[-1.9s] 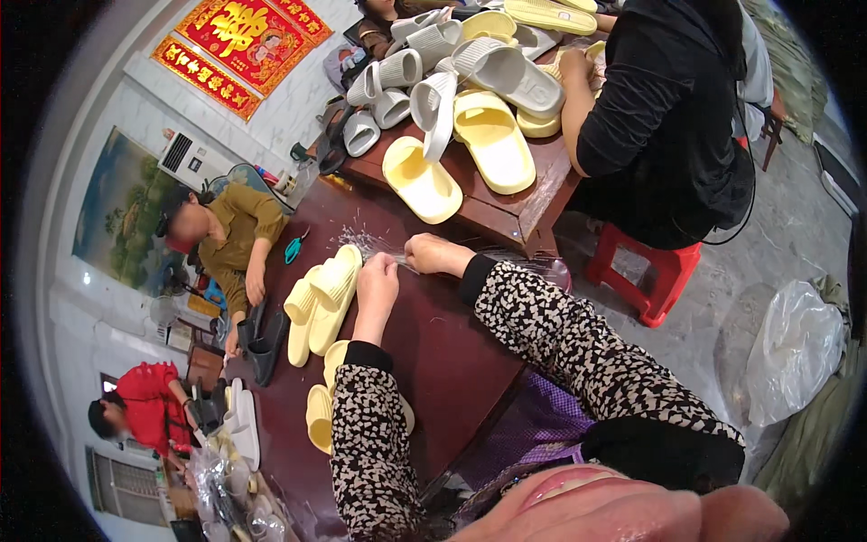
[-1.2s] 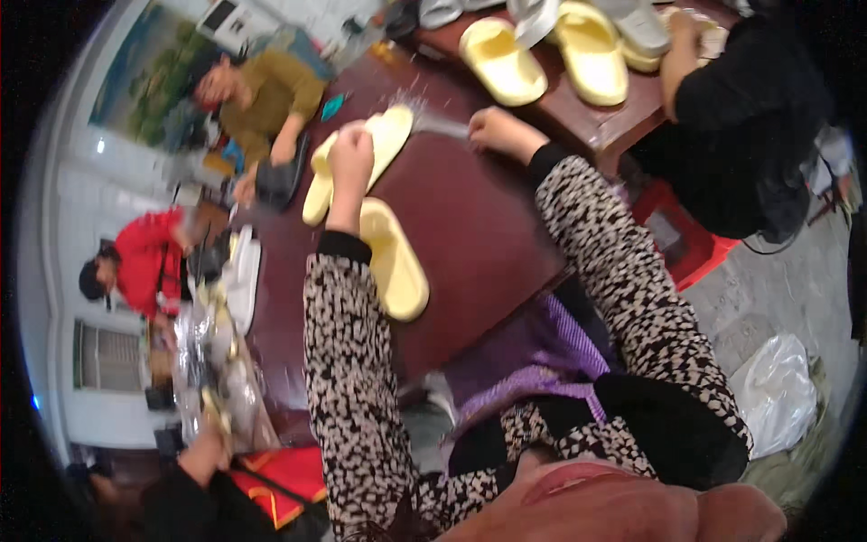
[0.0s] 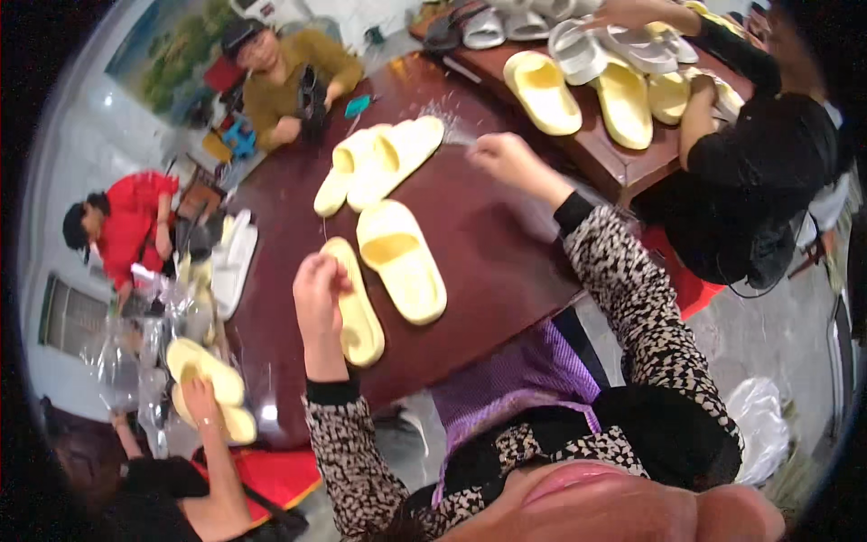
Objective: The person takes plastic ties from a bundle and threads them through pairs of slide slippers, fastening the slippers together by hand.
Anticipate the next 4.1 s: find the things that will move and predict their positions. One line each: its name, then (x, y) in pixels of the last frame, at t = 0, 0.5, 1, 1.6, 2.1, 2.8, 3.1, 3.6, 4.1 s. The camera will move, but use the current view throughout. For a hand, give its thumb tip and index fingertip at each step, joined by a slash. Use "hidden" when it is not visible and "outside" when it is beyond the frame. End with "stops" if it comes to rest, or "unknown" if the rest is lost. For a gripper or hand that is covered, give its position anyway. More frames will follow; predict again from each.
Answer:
yellow slide slipper: (402, 262) (402, 262) (402, 262) (402, 262) (402, 262) (402, 262) (411, 267) (465, 278) (465, 278)
thin clear plastic tie: (325, 251) (386, 250) (373, 329) (403, 359) (392, 348) (380, 286) (377, 278) (385, 261) (379, 250)
left hand: (331, 260)/(333, 257) (365, 279)/(368, 276) (346, 344)/(346, 339) (375, 365)/(373, 362) (363, 350)/(361, 352) (360, 309)/(358, 310) (357, 295)/(354, 297) (373, 288)/(373, 289) (371, 287)/(371, 287)
right hand: (473, 158)/(472, 152) (424, 239)/(417, 226) (427, 301)/(427, 296) (430, 333)/(434, 326) (425, 340)/(429, 334) (412, 265)/(412, 262) (411, 258)/(409, 255) (408, 202)/(420, 207) (401, 202)/(409, 196)

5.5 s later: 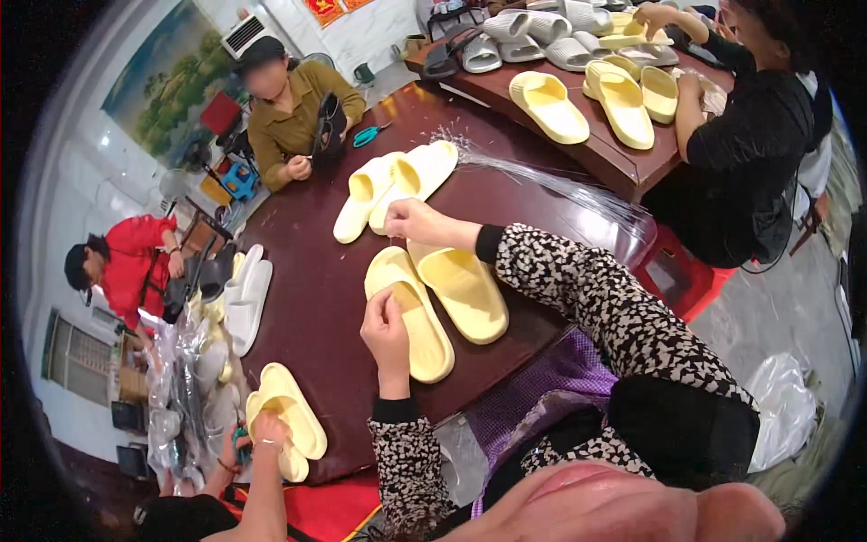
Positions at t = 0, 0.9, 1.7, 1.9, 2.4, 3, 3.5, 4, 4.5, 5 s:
yellow slide slipper: (412, 316) (441, 292) (441, 292) (441, 292) (441, 292) (441, 292) (441, 292) (441, 292) (441, 292) (440, 283)
yellow slide slipper: (459, 287) (459, 287) (459, 287) (459, 287) (459, 287) (459, 287) (459, 287) (459, 287) (459, 287) (496, 280)
thin clear plastic tie: (389, 251) (438, 205) (433, 216) (434, 215) (432, 224) (439, 206) (442, 207) (444, 206) (458, 204) (472, 201)
left hand: (391, 301)/(390, 295) (437, 216)/(440, 216) (425, 215)/(428, 215) (425, 214)/(429, 215) (420, 222)/(426, 223) (429, 207)/(434, 207) (431, 209)/(433, 210) (437, 210)/(439, 212) (388, 243)/(388, 236) (377, 278)/(377, 273)
right hand: (383, 232)/(385, 233) (447, 210)/(449, 213) (446, 219)/(455, 225) (448, 219)/(454, 225) (445, 227)/(446, 230) (447, 210)/(446, 210) (450, 208)/(448, 209) (452, 208)/(451, 209) (455, 195)/(451, 179) (478, 273)/(474, 266)

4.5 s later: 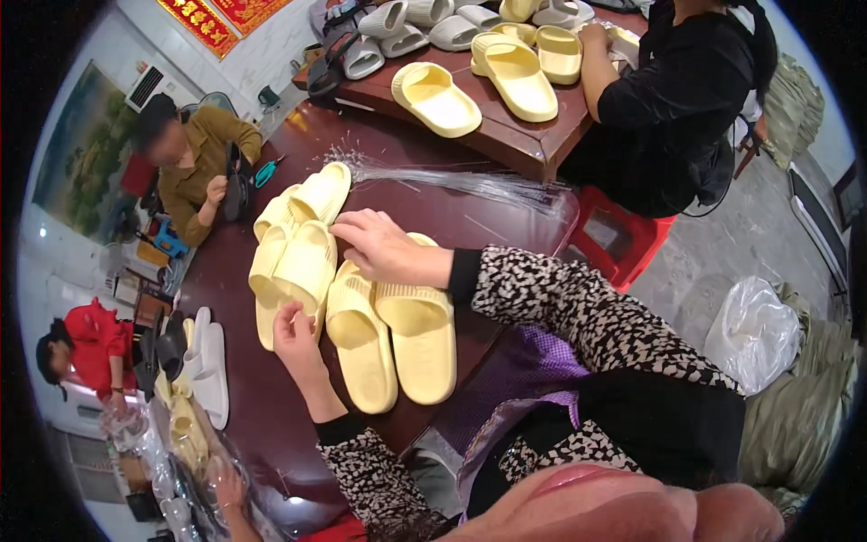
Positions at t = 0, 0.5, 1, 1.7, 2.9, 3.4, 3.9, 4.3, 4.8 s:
yellow slide slipper: (360, 337) (362, 335) (409, 327) (450, 97) hidden hidden hidden hidden hidden
yellow slide slipper: (420, 322) (421, 308) (432, 270) (471, 48) hidden hidden hidden hidden hidden
yellow slide slipper: (306, 274) (306, 274) (306, 274) (306, 274) (341, 270) hidden hidden hidden hidden
yellow slide slipper: (270, 282) (270, 282) (270, 282) (270, 282) (296, 273) hidden hidden hidden hidden
left hand: (298, 310)/(297, 302) (303, 341)/(302, 335) (312, 341)/(310, 335) (318, 356)/(317, 349) (312, 351)/(311, 343) (317, 345)/(317, 338) (314, 349)/(313, 342) stops
right hand: (345, 247)/(335, 231) (394, 320)/(389, 314) (407, 298)/(406, 286) (441, 48)/(436, 47) (306, 260)/(304, 252) (415, 6)/(410, 3) (400, 187)/(407, 183) (411, 182)/(416, 180) (411, 170)/(414, 168)

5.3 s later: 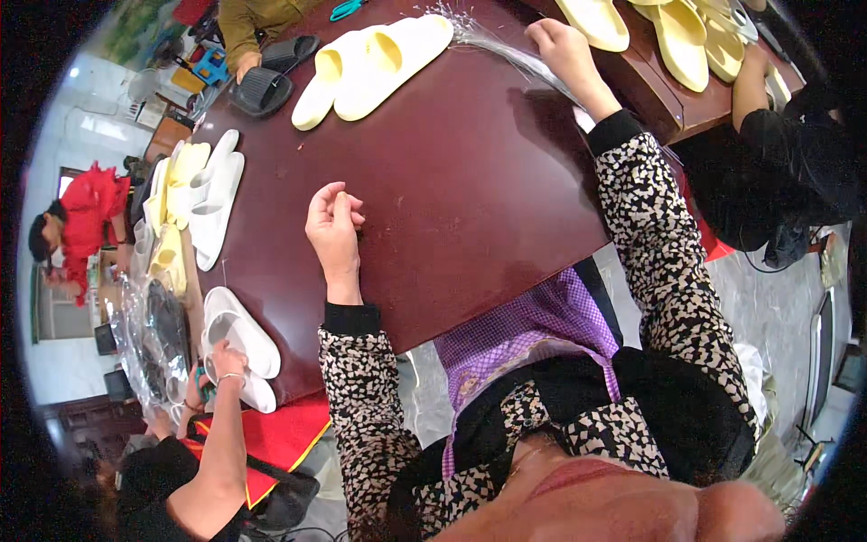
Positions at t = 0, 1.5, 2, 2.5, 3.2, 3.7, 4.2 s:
thin clear plastic tie: (522, 33) (433, 112) (437, 100) (404, 111) (169, 110) (186, 149) hidden
right hand: (530, 33)/(533, 31) (471, 98)/(466, 92) (461, 117)/(462, 117) (469, 104)/(468, 105) (481, 85)/(475, 81) (480, 103)/(475, 102) (473, 145)/(466, 139)

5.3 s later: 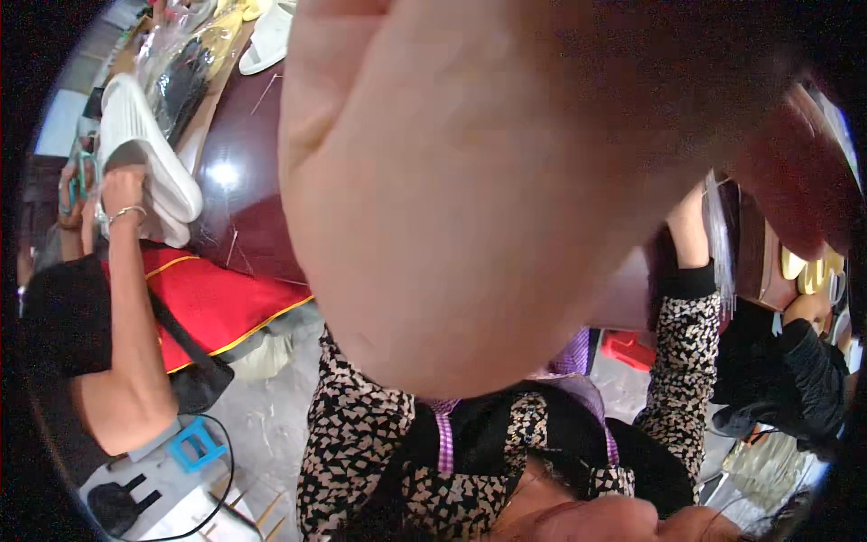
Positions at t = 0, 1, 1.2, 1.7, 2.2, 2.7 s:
thin clear plastic tie: hidden (663, 134) (647, 156) (460, 25) (443, 41) (498, 174)
light gray slide slipper: (152, 142) (152, 142) (152, 142) (152, 142) (657, 116) (628, 109)
left hand: (337, 38)/(368, 23) (644, 118)/(653, 123) (622, 133)/(628, 136) (474, 66)/(478, 66) (456, 69)/(458, 73) (462, 94)/(466, 102)
right hand: (619, 112)/(615, 105) (681, 109)/(645, 96) (692, 98)/(656, 88) (675, 98)/(646, 92) (671, 102)/(666, 81) (637, 91)/(648, 74)

